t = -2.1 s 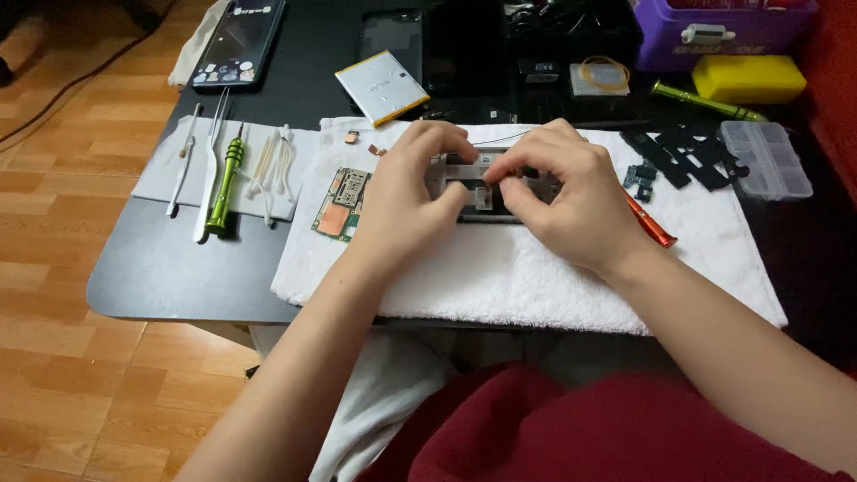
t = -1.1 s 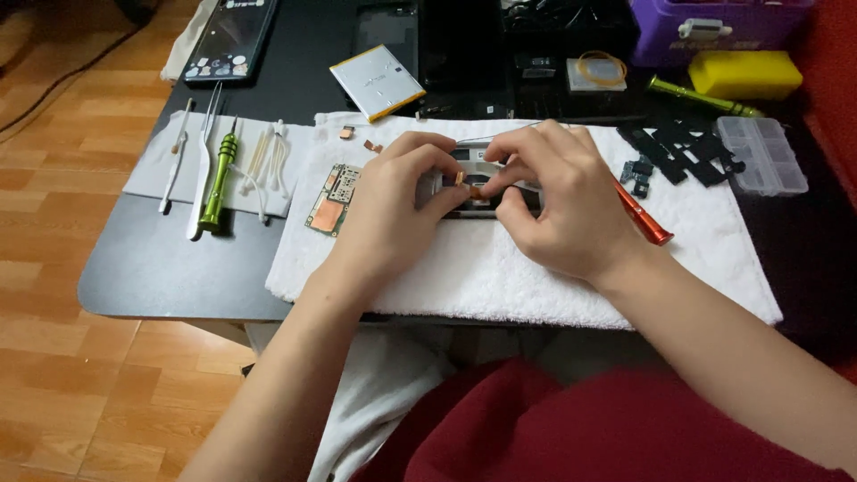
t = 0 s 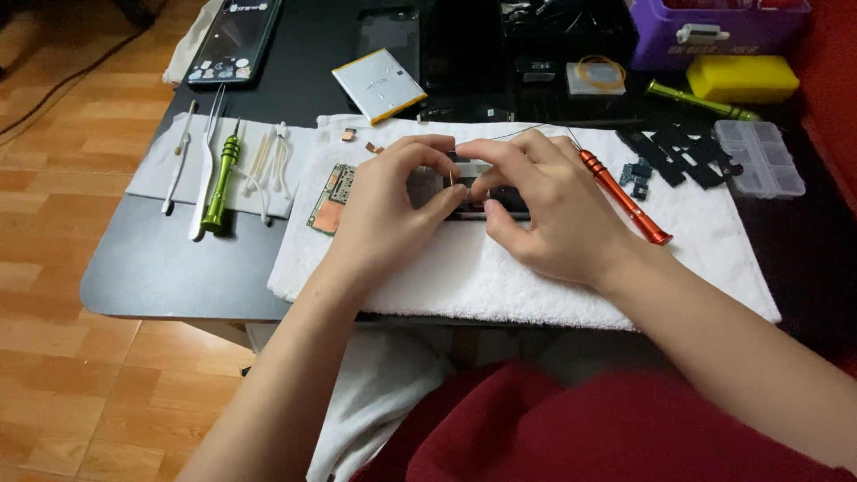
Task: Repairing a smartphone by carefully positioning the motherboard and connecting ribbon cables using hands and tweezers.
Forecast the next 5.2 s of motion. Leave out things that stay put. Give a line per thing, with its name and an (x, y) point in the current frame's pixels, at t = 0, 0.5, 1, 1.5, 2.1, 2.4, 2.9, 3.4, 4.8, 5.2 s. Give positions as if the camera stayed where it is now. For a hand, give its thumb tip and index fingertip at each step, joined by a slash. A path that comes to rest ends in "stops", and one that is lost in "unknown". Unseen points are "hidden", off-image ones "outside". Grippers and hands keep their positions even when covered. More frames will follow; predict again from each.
left hand: (459, 191)/(455, 180) (443, 181)/(446, 163) (450, 178)/(431, 202) (443, 176)/(427, 191) (442, 180)/(431, 191) (442, 181)/(431, 187) (441, 184)/(430, 185) stops
right hand: (490, 207)/(461, 151) (485, 205)/(465, 140) (508, 189)/(484, 158) (498, 192)/(479, 158) (514, 180)/(497, 149) (502, 187)/(476, 187) (495, 200)/(470, 203) (494, 208)/(472, 213) (498, 201)/(472, 212) (507, 195)/(471, 210)

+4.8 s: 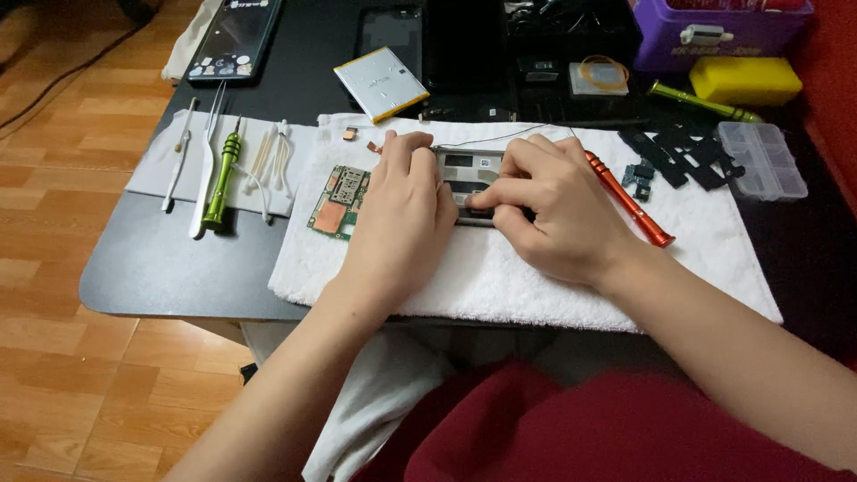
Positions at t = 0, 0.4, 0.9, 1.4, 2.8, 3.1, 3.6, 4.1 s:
right hand: (500, 201)/(473, 212) (508, 195)/(472, 210) (500, 195)/(469, 206) (507, 204)/(457, 203) (484, 217)/(464, 213) (477, 210)/(463, 208) (480, 216)/(468, 208) (477, 212)/(476, 214)

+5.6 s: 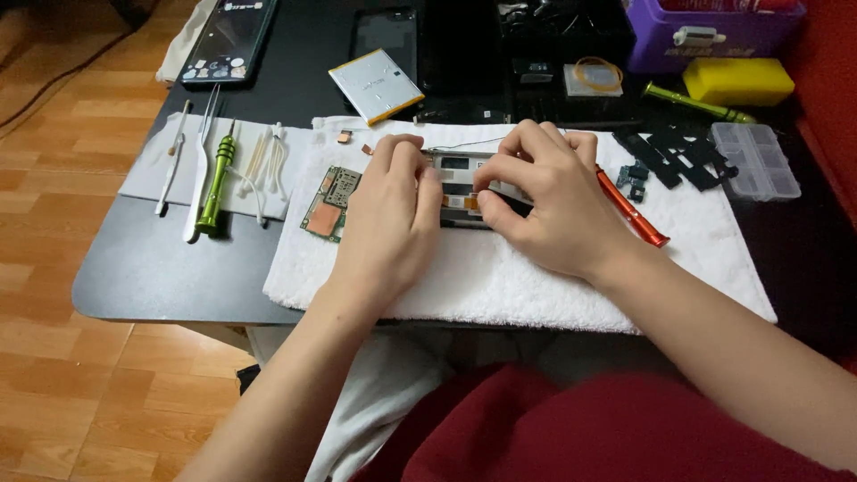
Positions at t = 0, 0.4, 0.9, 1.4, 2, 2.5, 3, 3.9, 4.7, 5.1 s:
left hand: (428, 170)/(428, 178) (429, 192)/(419, 182) (434, 203)/(435, 185) (434, 204)/(439, 178) (437, 202)/(438, 170) (424, 195)/(441, 168) (423, 195)/(450, 148) (423, 190)/(446, 119) (409, 180)/(439, 138) (402, 190)/(436, 146)
right hand: (482, 196)/(477, 196) (484, 210)/(464, 208) (477, 208)/(479, 208) (481, 208)/(480, 209) (483, 208)/(488, 211) (488, 202)/(488, 207) (480, 215)/(479, 202) (481, 215)/(484, 208) (497, 204)/(490, 203) (495, 202)/(483, 208)

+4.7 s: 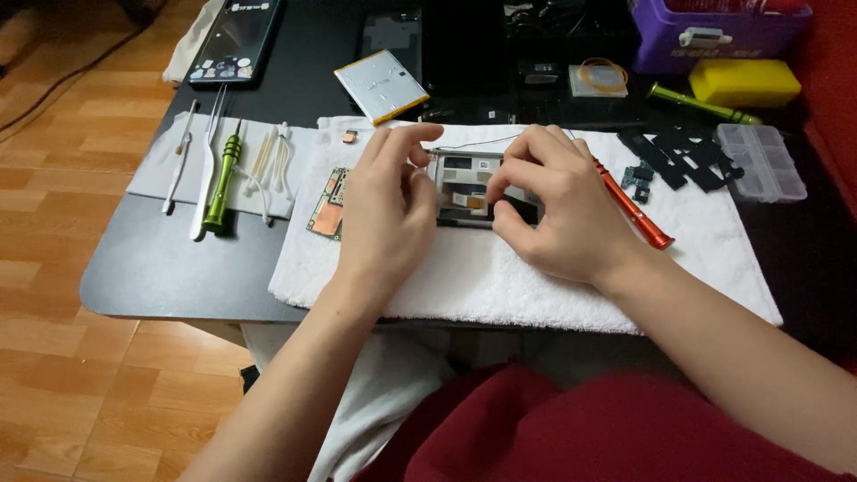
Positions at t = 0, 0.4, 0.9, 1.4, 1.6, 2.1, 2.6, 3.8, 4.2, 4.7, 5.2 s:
left hand: (413, 180)/(443, 138) (406, 189)/(440, 146) (417, 150)/(438, 143) (407, 137)/(440, 141) (405, 137)/(440, 143) (406, 138)/(439, 144) (406, 137)/(442, 143) (420, 184)/(441, 145) (434, 194)/(441, 151) (433, 196)/(448, 154) (436, 199)/(450, 156)
right hand: (501, 204)/(494, 203) (499, 202)/(487, 207) (497, 200)/(482, 209) (490, 206)/(474, 209) (488, 207)/(472, 211) (482, 214)/(454, 207) (482, 212)/(461, 205) (474, 215)/(458, 210) (482, 209)/(476, 213) (486, 206)/(472, 181) (485, 208)/(471, 181)

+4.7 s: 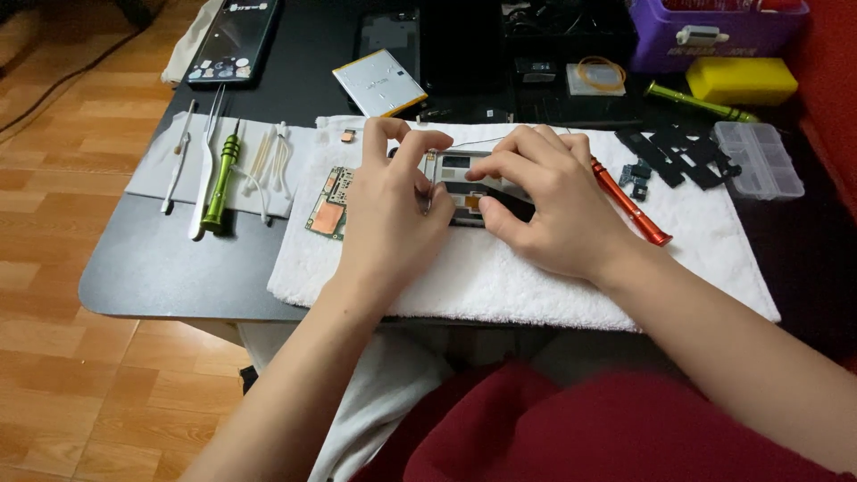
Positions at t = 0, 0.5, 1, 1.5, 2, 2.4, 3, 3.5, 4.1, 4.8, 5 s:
left hand: (431, 194)/(446, 153) (435, 197)/(448, 155) (426, 195)/(447, 145) (430, 189)/(443, 149) (405, 172)/(433, 142) (405, 169)/(431, 138) (421, 182)/(424, 141) (428, 196)/(444, 142) (426, 184)/(449, 144) (425, 188)/(443, 154) (428, 177)/(441, 152)
right hand: (484, 204)/(470, 179) (483, 206)/(469, 180) (455, 226)/(456, 152) (480, 212)/(480, 202) (484, 211)/(467, 212) (478, 217)/(454, 212) (489, 196)/(474, 175) (501, 193)/(483, 182) (496, 203)/(481, 194) (497, 202)/(474, 202) (499, 200)/(476, 201)

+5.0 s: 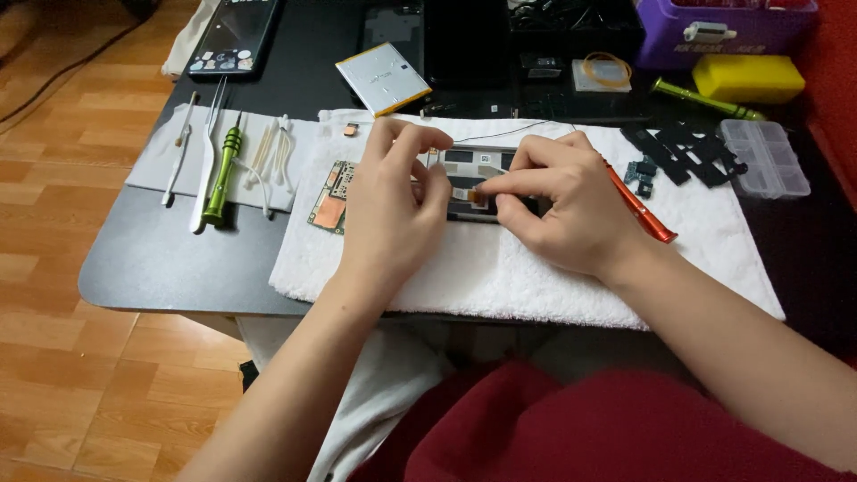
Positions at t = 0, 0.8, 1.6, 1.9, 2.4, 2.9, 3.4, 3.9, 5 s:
orange ribbon cable with white label: (466, 194) (461, 191) (460, 193) (459, 193) (447, 193) (447, 192) (449, 191) stops
left hand: (431, 170)/(444, 144) (402, 132)/(435, 132) (400, 130)/(435, 132) (398, 129)/(433, 131) (398, 129)/(432, 131) (399, 129)/(433, 131) (399, 129)/(432, 129) (399, 128)/(433, 129) (399, 129)/(427, 125)
right hand: (503, 194)/(479, 195) (507, 194)/(479, 195) (502, 198)/(479, 198) (495, 200)/(472, 197) (469, 211)/(462, 205) (469, 222)/(463, 202) (470, 228)/(462, 202) (480, 205)/(479, 202) (485, 200)/(468, 205)

